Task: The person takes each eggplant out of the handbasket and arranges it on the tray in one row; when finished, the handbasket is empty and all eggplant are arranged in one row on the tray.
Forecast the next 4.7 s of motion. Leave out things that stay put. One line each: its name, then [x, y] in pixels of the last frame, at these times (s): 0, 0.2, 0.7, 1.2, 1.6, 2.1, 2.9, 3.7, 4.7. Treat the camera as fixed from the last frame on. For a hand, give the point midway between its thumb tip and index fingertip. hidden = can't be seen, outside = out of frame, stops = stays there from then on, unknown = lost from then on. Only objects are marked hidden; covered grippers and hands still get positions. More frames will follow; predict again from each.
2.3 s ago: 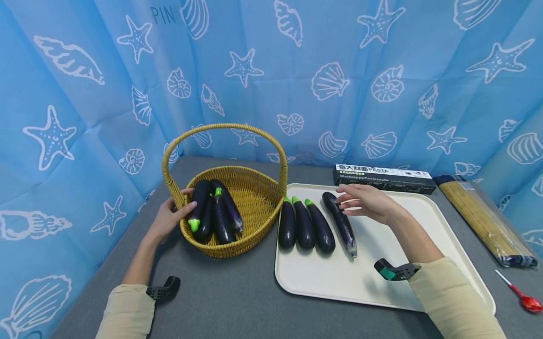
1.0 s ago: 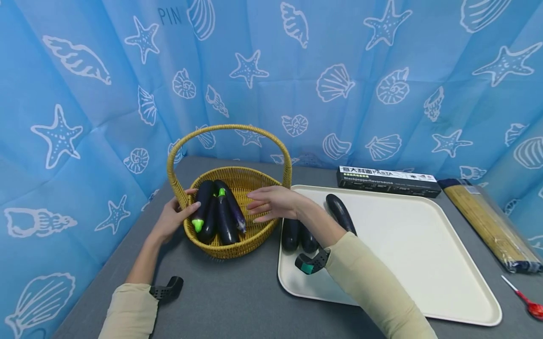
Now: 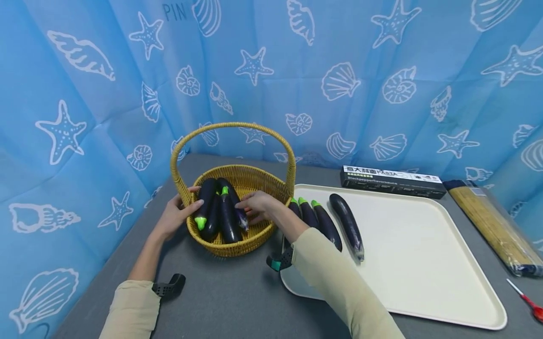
long eggplant with pale purple stem: [235, 203] [235, 203] [237, 204] [242, 194] [247, 193] [267, 200] [314, 223] [364, 219] [362, 226]
right hand: [243, 203] [242, 205] [245, 209] [252, 197] [257, 194] [278, 201] [325, 224] [373, 218] [368, 220]

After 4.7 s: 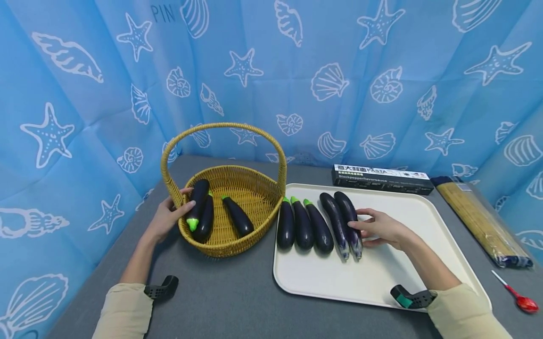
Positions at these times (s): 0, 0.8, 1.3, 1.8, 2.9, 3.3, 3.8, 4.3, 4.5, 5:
right hand: [359, 218] [352, 214] [355, 213] [362, 211] [334, 194] [299, 194] [263, 193] [248, 188] [246, 189] [244, 196]

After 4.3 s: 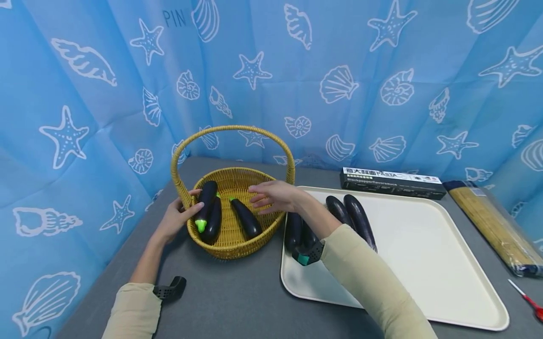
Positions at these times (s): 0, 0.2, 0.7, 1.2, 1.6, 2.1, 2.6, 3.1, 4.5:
dark eggplant with green stem: [247, 218] [247, 218] [247, 218] [247, 218] [245, 217] [247, 201] [251, 206] [272, 222] [368, 226]
right hand: [256, 190] [254, 191] [251, 198] [246, 210] [247, 212] [250, 193] [256, 198] [278, 212] [376, 217]

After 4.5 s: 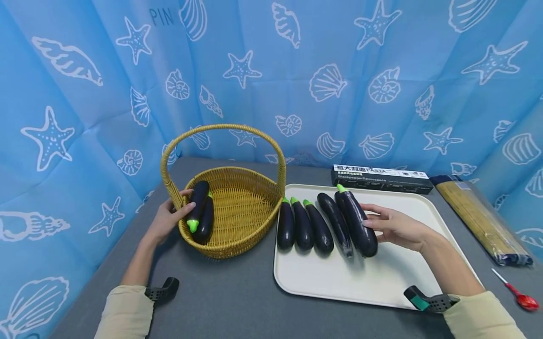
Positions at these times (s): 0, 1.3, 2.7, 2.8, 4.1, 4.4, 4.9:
right hand: [366, 213] [370, 216] [372, 210] [375, 206] [299, 191] [267, 194] [238, 199]

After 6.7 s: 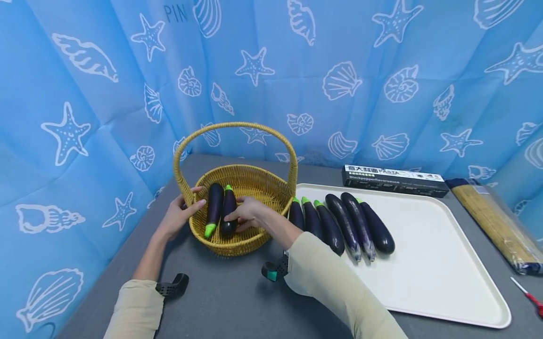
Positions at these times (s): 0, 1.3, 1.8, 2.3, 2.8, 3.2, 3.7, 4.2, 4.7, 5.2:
dark eggplant with green stem: [228, 213] [276, 208] [326, 224] [371, 220] [400, 221] [403, 226] [398, 230] stops
right hand: [235, 209] [286, 205] [335, 219] [379, 217] [405, 217] [409, 222] [401, 224] [399, 223] [402, 218] [406, 200]

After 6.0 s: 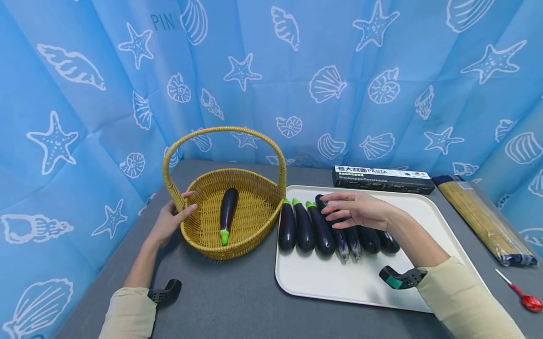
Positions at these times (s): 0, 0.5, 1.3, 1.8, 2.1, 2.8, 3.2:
right hand: [331, 203] [292, 210] [254, 201] [246, 197] [245, 196] [237, 201] [232, 203]

